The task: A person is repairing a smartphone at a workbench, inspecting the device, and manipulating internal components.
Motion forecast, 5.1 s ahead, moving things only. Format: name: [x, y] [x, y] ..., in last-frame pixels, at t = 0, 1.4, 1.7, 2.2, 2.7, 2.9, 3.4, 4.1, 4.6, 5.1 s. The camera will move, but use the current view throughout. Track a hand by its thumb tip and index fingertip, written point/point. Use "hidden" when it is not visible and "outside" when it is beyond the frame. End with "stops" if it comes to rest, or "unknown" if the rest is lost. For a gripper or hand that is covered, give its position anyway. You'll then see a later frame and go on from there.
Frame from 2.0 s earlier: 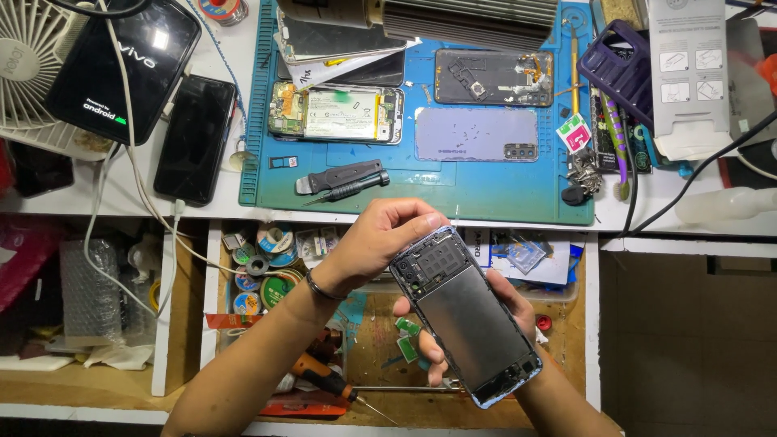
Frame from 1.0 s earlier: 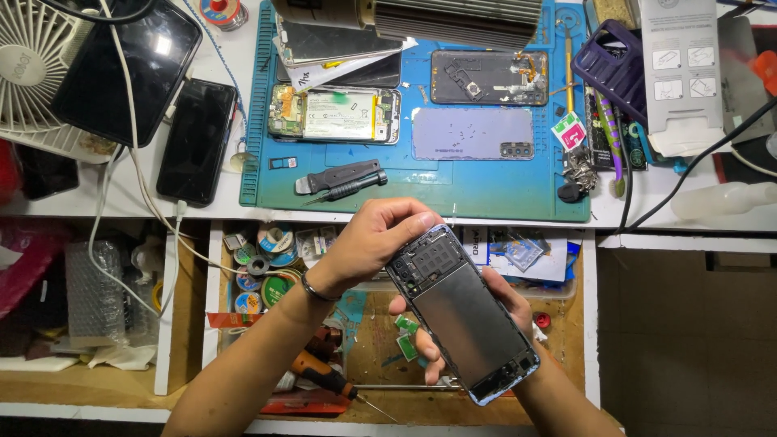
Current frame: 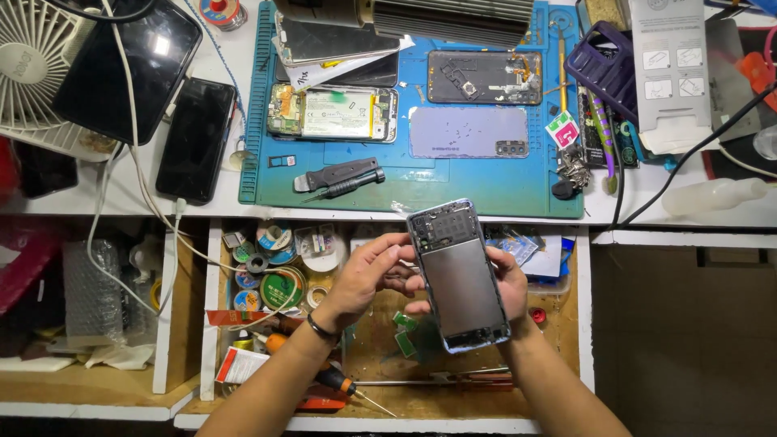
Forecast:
blue smartphone with back cover removed: [458, 276] [445, 258] [446, 260] [449, 262] [452, 272] [454, 281] stops
left hand: [394, 249]/[414, 238] [409, 278]/[403, 222] [416, 282]/[409, 221] [413, 283]/[408, 225] [416, 290]/[411, 233] [419, 299]/[412, 235] [420, 308]/[411, 241] [422, 313]/[412, 243] [418, 310]/[411, 243] [416, 304]/[411, 241]
right hand: [493, 248]/[431, 244] [478, 241]/[444, 225] [478, 245]/[446, 227] [485, 244]/[448, 225] [495, 253]/[450, 242] [498, 259]/[454, 252] [499, 269]/[458, 261] [502, 264]/[453, 264] [500, 281]/[473, 264] [498, 271]/[464, 262]

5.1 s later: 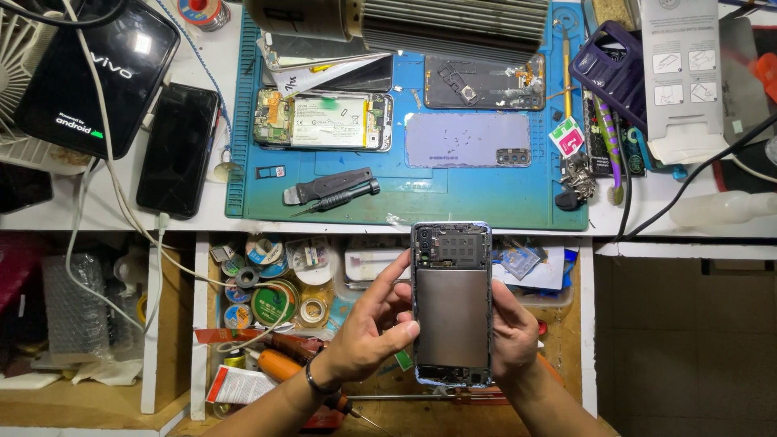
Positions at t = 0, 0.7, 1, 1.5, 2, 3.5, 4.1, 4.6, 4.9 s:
blue smartphone with back cover removed: [452, 303] [450, 283] [460, 241] [471, 243] [480, 244] [475, 252] [476, 259] [472, 251] [474, 250]
left hand: [413, 326]/[408, 257] [417, 306]/[408, 245] [462, 320]/[462, 283] [459, 326]/[479, 319] [438, 313]/[458, 310] [431, 321]/[440, 314] [428, 320]/[446, 310] [431, 311]/[444, 299] [434, 307]/[448, 292]
right hand: [499, 285]/[463, 276] [497, 256]/[446, 251] [499, 223]/[441, 202] [516, 220]/[454, 193] [481, 237]/[501, 191] [501, 242]/[448, 206] [499, 269]/[444, 211] [485, 255]/[467, 206] [498, 239]/[456, 207]

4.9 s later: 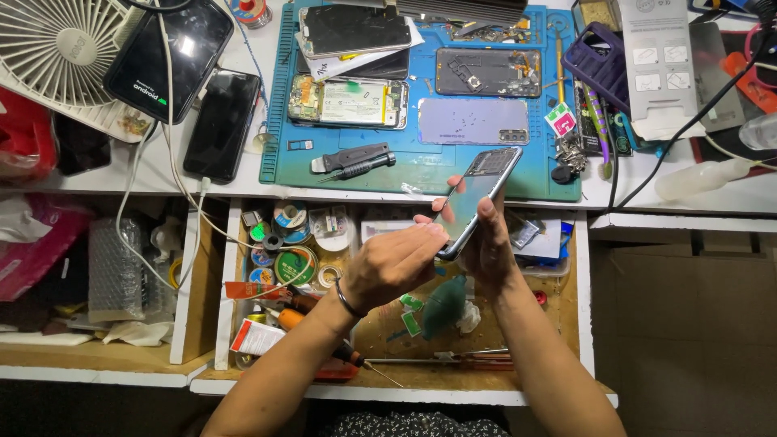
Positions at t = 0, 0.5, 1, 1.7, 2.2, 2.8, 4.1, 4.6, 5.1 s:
blue smartphone with back cover removed: [474, 203] [477, 201] [479, 206] [467, 205] [469, 202] [467, 204] [463, 198] [459, 202] [458, 207]
left hand: [438, 252]/[451, 237] [436, 250]/[452, 236] [440, 262]/[449, 236] [437, 261]/[449, 249] [442, 257]/[454, 245] [457, 275]/[466, 241] [437, 250]/[449, 225] [428, 255]/[460, 230] [439, 277]/[445, 225]
right hand: [495, 192]/[459, 172] [495, 195]/[453, 180] [527, 201]/[445, 180] [505, 188]/[437, 186] [504, 178]/[441, 180] [501, 191]/[431, 186] [459, 213]/[485, 159] [468, 224]/[459, 172] [478, 212]/[439, 188]

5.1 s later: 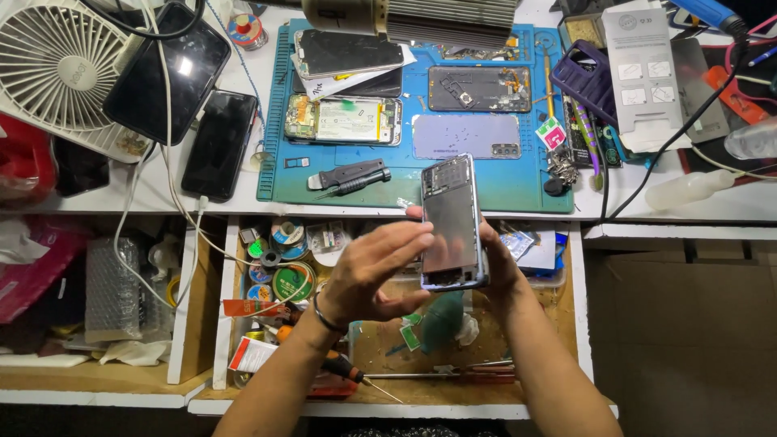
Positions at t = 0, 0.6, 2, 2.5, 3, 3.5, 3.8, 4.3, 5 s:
blue smartphone with back cover removed: [450, 223] [454, 261] [454, 229] [470, 229] [468, 232] [495, 219] [502, 225] [497, 231] [524, 248]
left hand: [433, 293]/[437, 242] [400, 257]/[467, 208] [452, 267]/[455, 211] [467, 265]/[474, 216] [466, 228]/[472, 222] [484, 243]/[487, 231] [481, 256]/[489, 244] [471, 265]/[490, 234] [496, 288]/[531, 240]
right hand: [469, 228]/[431, 205] [493, 212]/[423, 203] [473, 208]/[487, 168] [488, 205]/[507, 165] [485, 205]/[516, 159] [487, 210]/[525, 169] [494, 217]/[538, 175] [509, 221]/[552, 174] [559, 269]/[591, 198]

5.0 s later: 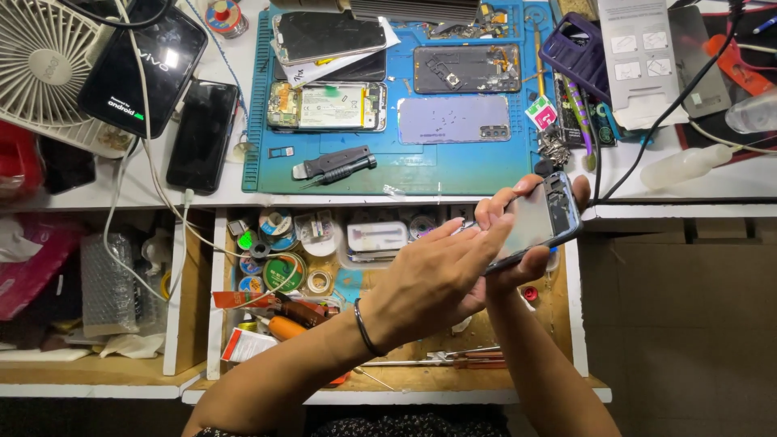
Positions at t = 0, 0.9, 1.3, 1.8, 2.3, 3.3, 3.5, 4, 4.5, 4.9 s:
left hand: [481, 273]/[515, 222] [482, 270]/[482, 229] [454, 259]/[459, 205] [462, 269]/[459, 251] [454, 275]/[483, 234] [451, 279]/[483, 231] [458, 276]/[493, 235] [458, 277]/[491, 239] [461, 279]/[498, 255] [474, 282]/[509, 255]
right hand: [545, 251]/[580, 177] [541, 231]/[576, 181] [534, 208]/[578, 171] [585, 276]/[568, 190] [552, 279]/[607, 200] [569, 249]/[564, 181] [570, 236]/[552, 175] [577, 222]/[577, 165] [587, 204]/[523, 174] [574, 196]/[526, 163]

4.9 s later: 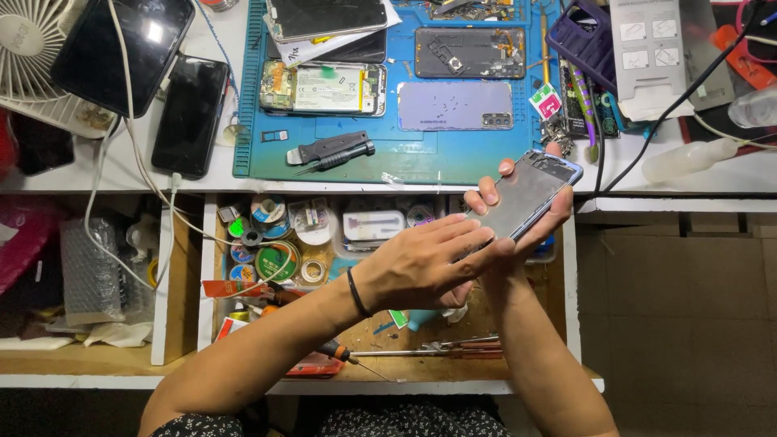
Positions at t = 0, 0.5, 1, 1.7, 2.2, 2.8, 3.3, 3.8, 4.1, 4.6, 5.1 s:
blue smartphone with back cover removed: [514, 206] [508, 207] [508, 206] [519, 208] [514, 204] [428, 216] [452, 182] [445, 178] [445, 176] [444, 172] [437, 171]
left hand: [475, 273]/[514, 246] [475, 269]/[507, 246] [471, 273]/[508, 247] [466, 279]/[494, 239] [462, 276]/[425, 173] [389, 180]/[468, 154] [442, 241]/[448, 208] [419, 236]/[435, 198] [415, 234]/[437, 201] [419, 211]/[421, 205] [421, 209]/[433, 186]
right hand: [580, 187]/[532, 152] [556, 178]/[535, 149] [562, 182]/[539, 149] [577, 181]/[547, 132] [595, 208]/[583, 140] [459, 180]/[388, 191] [457, 181]/[468, 150] [428, 194]/[479, 137] [430, 194]/[479, 137] [428, 195]/[478, 138] [421, 198]/[471, 135]

